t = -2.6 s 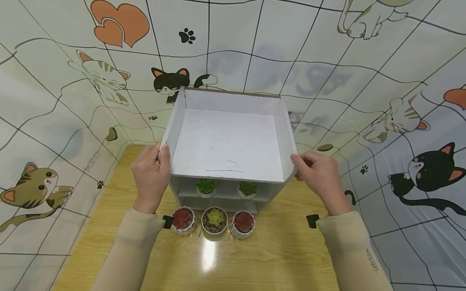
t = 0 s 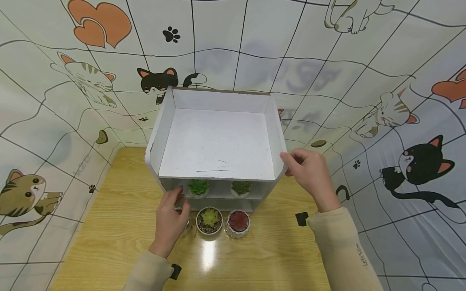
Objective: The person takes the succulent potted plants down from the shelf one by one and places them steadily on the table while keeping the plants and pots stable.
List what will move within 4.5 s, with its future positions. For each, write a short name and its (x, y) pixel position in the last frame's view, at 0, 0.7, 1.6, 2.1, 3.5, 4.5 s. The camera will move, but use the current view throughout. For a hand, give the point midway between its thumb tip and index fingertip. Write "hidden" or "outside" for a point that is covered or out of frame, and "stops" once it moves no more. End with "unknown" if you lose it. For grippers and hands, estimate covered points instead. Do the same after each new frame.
bright green succulent in small white pot: (199, 188) (199, 188) (199, 188) (199, 188) (195, 191) (189, 198)
left hand: (187, 194) (191, 193) (199, 188) (200, 187) (199, 191) (193, 200)

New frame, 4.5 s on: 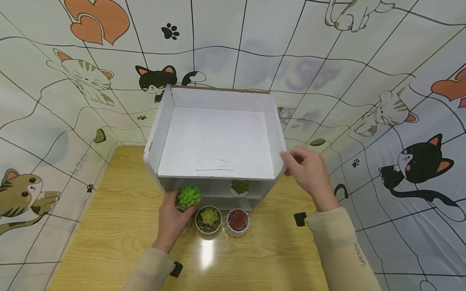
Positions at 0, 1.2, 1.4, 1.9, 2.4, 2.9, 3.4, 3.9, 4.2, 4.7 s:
bright green succulent in small white pot: (189, 197) (183, 210) (183, 212) (185, 218) (187, 224) (187, 231) (187, 234) (190, 237) stops
left hand: (193, 199) (187, 212) (187, 215) (189, 220) (190, 227) (190, 233) (191, 236) (193, 239) stops

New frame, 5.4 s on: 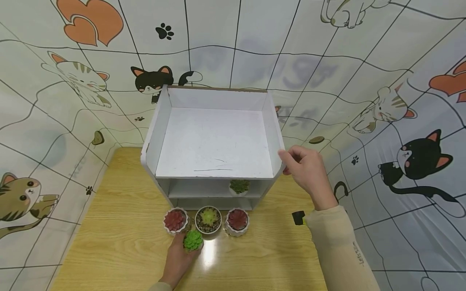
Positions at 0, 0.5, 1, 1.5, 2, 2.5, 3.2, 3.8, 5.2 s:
left hand: (197, 241) (198, 242) (198, 242) (193, 243) (188, 242) (184, 228) (175, 208) (162, 188) (153, 144)

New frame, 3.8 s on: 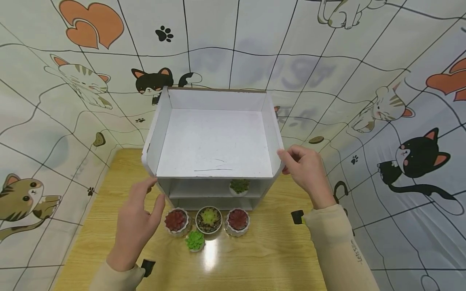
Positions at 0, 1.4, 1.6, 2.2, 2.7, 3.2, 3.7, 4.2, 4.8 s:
left hand: (162, 188) (153, 145) stops
right hand: (283, 156) (283, 157) (283, 157) (284, 157) (283, 167) (278, 181) (271, 189) (257, 194) (250, 193)

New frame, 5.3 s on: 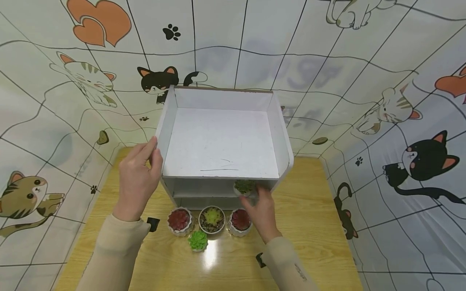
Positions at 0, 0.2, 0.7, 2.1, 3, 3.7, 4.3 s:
olive green succulent in small white pot: (244, 188) (244, 188) (244, 187) (246, 189) (244, 195) (243, 200) (239, 205)
right hand: (251, 192) (250, 191) (246, 189) (247, 190) (245, 198) (243, 201) (240, 205)

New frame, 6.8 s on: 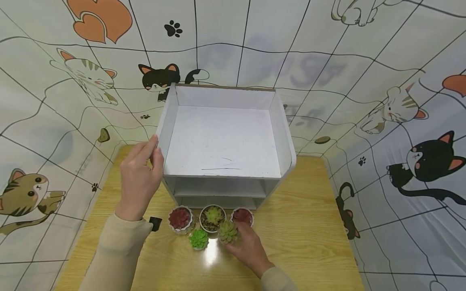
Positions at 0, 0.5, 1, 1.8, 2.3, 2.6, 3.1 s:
olive green succulent in small white pot: (228, 233) (226, 239) (224, 241) stops
right hand: (230, 235) (228, 241) stops

